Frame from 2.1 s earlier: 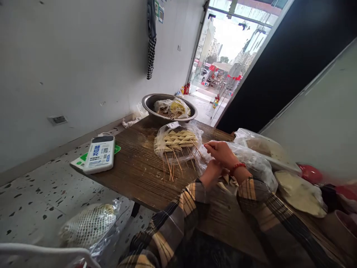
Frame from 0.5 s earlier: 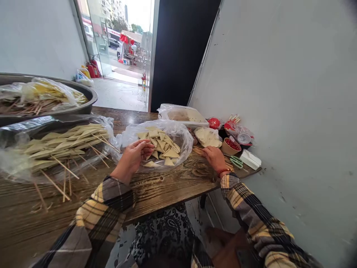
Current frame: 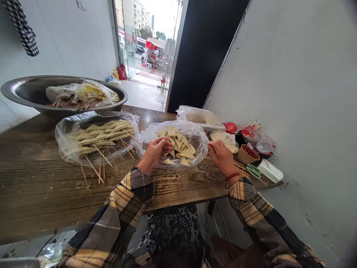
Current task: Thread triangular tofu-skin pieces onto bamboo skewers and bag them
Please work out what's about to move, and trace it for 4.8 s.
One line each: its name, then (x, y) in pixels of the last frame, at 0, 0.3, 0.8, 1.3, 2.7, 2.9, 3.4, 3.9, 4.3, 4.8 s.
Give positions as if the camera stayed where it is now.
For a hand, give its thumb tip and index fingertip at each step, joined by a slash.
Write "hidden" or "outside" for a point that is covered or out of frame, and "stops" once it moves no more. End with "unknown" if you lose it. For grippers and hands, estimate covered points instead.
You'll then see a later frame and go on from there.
bamboo skewer: (215, 154) (197, 158) (192, 159) (188, 152) (211, 151) (193, 154) (180, 153) stops
right hand: (209, 146)/(207, 146) (195, 155)/(194, 156) (186, 158)/(186, 152) (182, 147)/(181, 148) (208, 153)/(204, 146) (190, 148)/(185, 148) (175, 148)/(171, 149) (174, 151)/(168, 147) stops

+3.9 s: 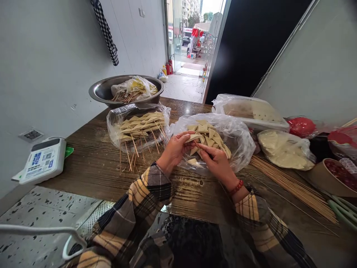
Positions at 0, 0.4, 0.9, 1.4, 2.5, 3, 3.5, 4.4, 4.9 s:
triangular tofu-skin piece: (193, 138) (194, 139) (194, 139) (197, 139) (200, 141) (201, 141) (197, 136) (201, 140) (203, 140)
left hand: (192, 136)/(195, 134) (193, 137)/(196, 134) (192, 137)/(196, 134) (197, 137)/(198, 133) (199, 137)/(205, 138) (200, 137)/(207, 140) (192, 132)/(199, 134) (198, 135)/(204, 139) (201, 136)/(207, 137)
right hand: (201, 151)/(194, 145) (201, 152)/(195, 145) (201, 152)/(195, 144) (202, 152)/(196, 144) (201, 150)/(196, 148) (201, 149)/(197, 151) (199, 152)/(196, 153) (199, 150)/(196, 152) (204, 147)/(200, 149)

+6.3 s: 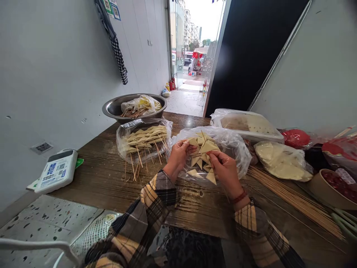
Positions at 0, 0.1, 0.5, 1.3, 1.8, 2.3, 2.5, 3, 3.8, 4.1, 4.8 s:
bamboo skewer: (209, 151) (208, 152) (203, 157) (205, 157) (207, 166) stops
triangular tofu-skin piece: (208, 147) (206, 149) (199, 154) (202, 153) (203, 162) stops
left hand: (190, 142)/(190, 142) (189, 142)/(189, 141) (190, 144)/(192, 137) (191, 143)/(195, 140) (185, 141)/(189, 138) (187, 142)/(192, 140) (187, 142)/(192, 140) (188, 143)/(193, 140) (188, 139)/(194, 137) (192, 141)/(197, 141) (194, 142)/(200, 145)

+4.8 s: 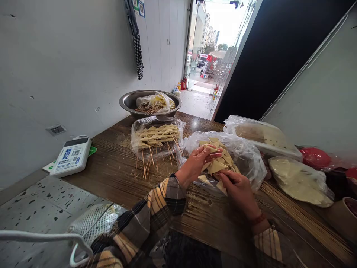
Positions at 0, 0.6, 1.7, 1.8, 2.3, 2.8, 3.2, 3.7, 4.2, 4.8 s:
bamboo skewer: (220, 172) (220, 172) (215, 166) (215, 166) (229, 163) (233, 162) (230, 160) (230, 162) (228, 164) (221, 171)
triangular tofu-skin piece: (217, 167) (217, 166) (212, 160) (212, 160) (229, 159) (232, 157) (229, 157) (228, 158) (227, 159) (218, 167)
triangular tofu-skin piece: (212, 150) (213, 151) (212, 150) (213, 151) (225, 148) (230, 147) (227, 147) (226, 149) (223, 150) (212, 158)
triangular tofu-skin piece: hidden hidden hidden hidden hidden hidden hidden hidden (208, 149) (201, 141)
left hand: (212, 147)/(217, 150) (214, 148)/(219, 151) (213, 148)/(218, 150) (214, 148)/(219, 151) (209, 146)/(211, 147) (208, 163)/(202, 162) (208, 167)/(204, 164) (205, 159)/(206, 161) (206, 147)/(210, 144) (201, 142)/(200, 141)
right hand: (220, 174)/(216, 175) (220, 173)/(216, 175) (218, 172)/(214, 171) (218, 172)/(214, 170) (230, 166)/(224, 165) (234, 165)/(228, 163) (233, 165)/(227, 163) (232, 164)/(226, 163) (230, 167)/(224, 166) (223, 174)/(218, 174)

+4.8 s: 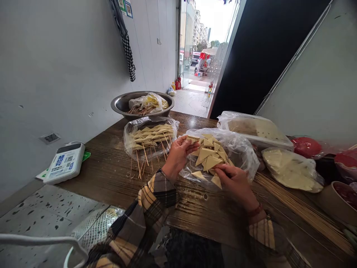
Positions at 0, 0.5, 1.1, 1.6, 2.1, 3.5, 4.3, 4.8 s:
triangular tofu-skin piece: (192, 138) (190, 140) (190, 140) (192, 141) (196, 141) (198, 143) (199, 143) (201, 143)
left hand: (193, 139)/(192, 139) (188, 140)/(189, 135) (189, 140)/(190, 135) (190, 140)/(191, 136) (196, 141)/(197, 140) (199, 142)/(202, 145) (202, 144)/(207, 145) (201, 144)/(208, 144)

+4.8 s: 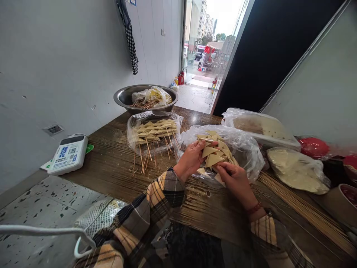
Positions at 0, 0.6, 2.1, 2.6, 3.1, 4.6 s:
bamboo skewer: (216, 165) (212, 163) (159, 137) (142, 141) (147, 141) (147, 141)
triangular tofu-skin piece: (214, 160) (210, 158) (155, 134) (138, 139) (144, 136) (144, 136)
triangular tofu-skin piece: (209, 152) (205, 149) (151, 131) (138, 136) (143, 132) (143, 132)
triangular tofu-skin piece: (207, 139) (203, 139) (146, 128) (137, 131) (142, 128) (142, 128)
right hand: (218, 167)/(214, 169) (216, 167)/(212, 167) (162, 138)/(165, 144) (141, 142)/(143, 149) (187, 144)/(188, 145) (261, 173)/(255, 167)

